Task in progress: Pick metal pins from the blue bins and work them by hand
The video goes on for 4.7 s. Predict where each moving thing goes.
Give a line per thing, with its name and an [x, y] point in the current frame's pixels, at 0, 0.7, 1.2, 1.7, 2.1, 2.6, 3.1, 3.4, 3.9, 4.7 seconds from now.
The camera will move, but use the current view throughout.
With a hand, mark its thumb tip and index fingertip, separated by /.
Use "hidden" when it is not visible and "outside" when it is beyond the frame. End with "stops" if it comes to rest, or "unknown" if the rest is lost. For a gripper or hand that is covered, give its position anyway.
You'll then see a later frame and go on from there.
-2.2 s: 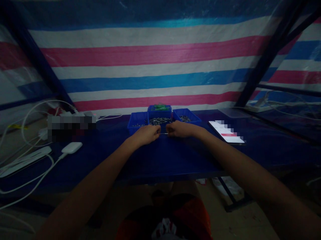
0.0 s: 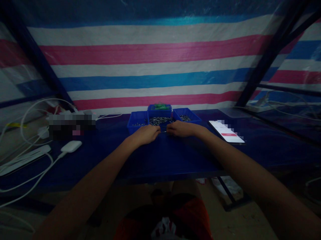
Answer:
thin metal pin: hidden hidden hidden hidden hidden hidden [168, 128] [168, 128] [166, 130] [162, 133]
right hand: [168, 132]/[169, 135] [169, 136]/[169, 135] [168, 131]/[169, 134] [169, 131]/[169, 134] [169, 136]/[168, 134] [171, 132]/[167, 134] [188, 113]/[185, 113] [175, 119]/[171, 118] [169, 130]/[166, 131] [167, 134]/[163, 136]

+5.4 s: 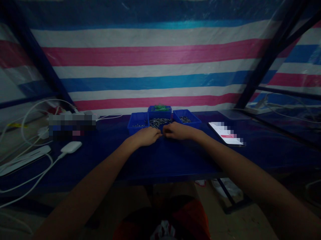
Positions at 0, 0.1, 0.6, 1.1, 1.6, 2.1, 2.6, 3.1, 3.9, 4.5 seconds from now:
left hand: [161, 136]/[158, 139] [161, 136]/[158, 139] [161, 136]/[159, 139] [160, 134]/[157, 137] [160, 132]/[160, 133] [162, 132]/[164, 131] [160, 135]/[159, 135] stops

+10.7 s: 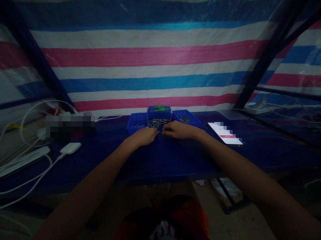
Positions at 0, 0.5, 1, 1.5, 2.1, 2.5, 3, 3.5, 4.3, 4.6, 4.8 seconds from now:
right hand: [163, 134]/[164, 136] [182, 114]/[182, 116] [165, 132]/[161, 133] [165, 133]/[160, 132] [163, 133]/[160, 132] [164, 133]/[160, 133] [167, 133]/[161, 133] [170, 132]/[162, 132] [169, 135]/[161, 137] [169, 135]/[160, 136] [168, 134]/[163, 134]

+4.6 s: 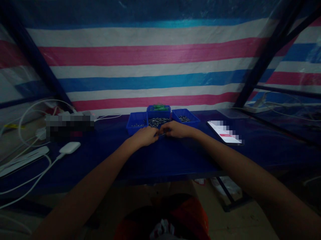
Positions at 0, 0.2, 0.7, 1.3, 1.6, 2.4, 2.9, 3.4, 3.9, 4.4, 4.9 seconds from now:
left hand: [158, 137]/[158, 136] [157, 136]/[156, 136] [156, 137]/[156, 137] [156, 136]/[156, 136] [156, 136]/[156, 136] [156, 137]/[156, 136] [156, 135]/[156, 136] [160, 134]/[160, 134] [163, 131]/[165, 131] [162, 133]/[165, 132] [161, 132]/[162, 131]
right hand: [169, 134]/[160, 135] [168, 133]/[163, 134] [168, 132]/[166, 134] [168, 132]/[166, 134] [168, 132]/[166, 135] [165, 128]/[163, 125] [165, 136]/[167, 134] [164, 134]/[166, 136] [164, 134]/[166, 137] [164, 134]/[166, 137] [166, 136]/[166, 138]

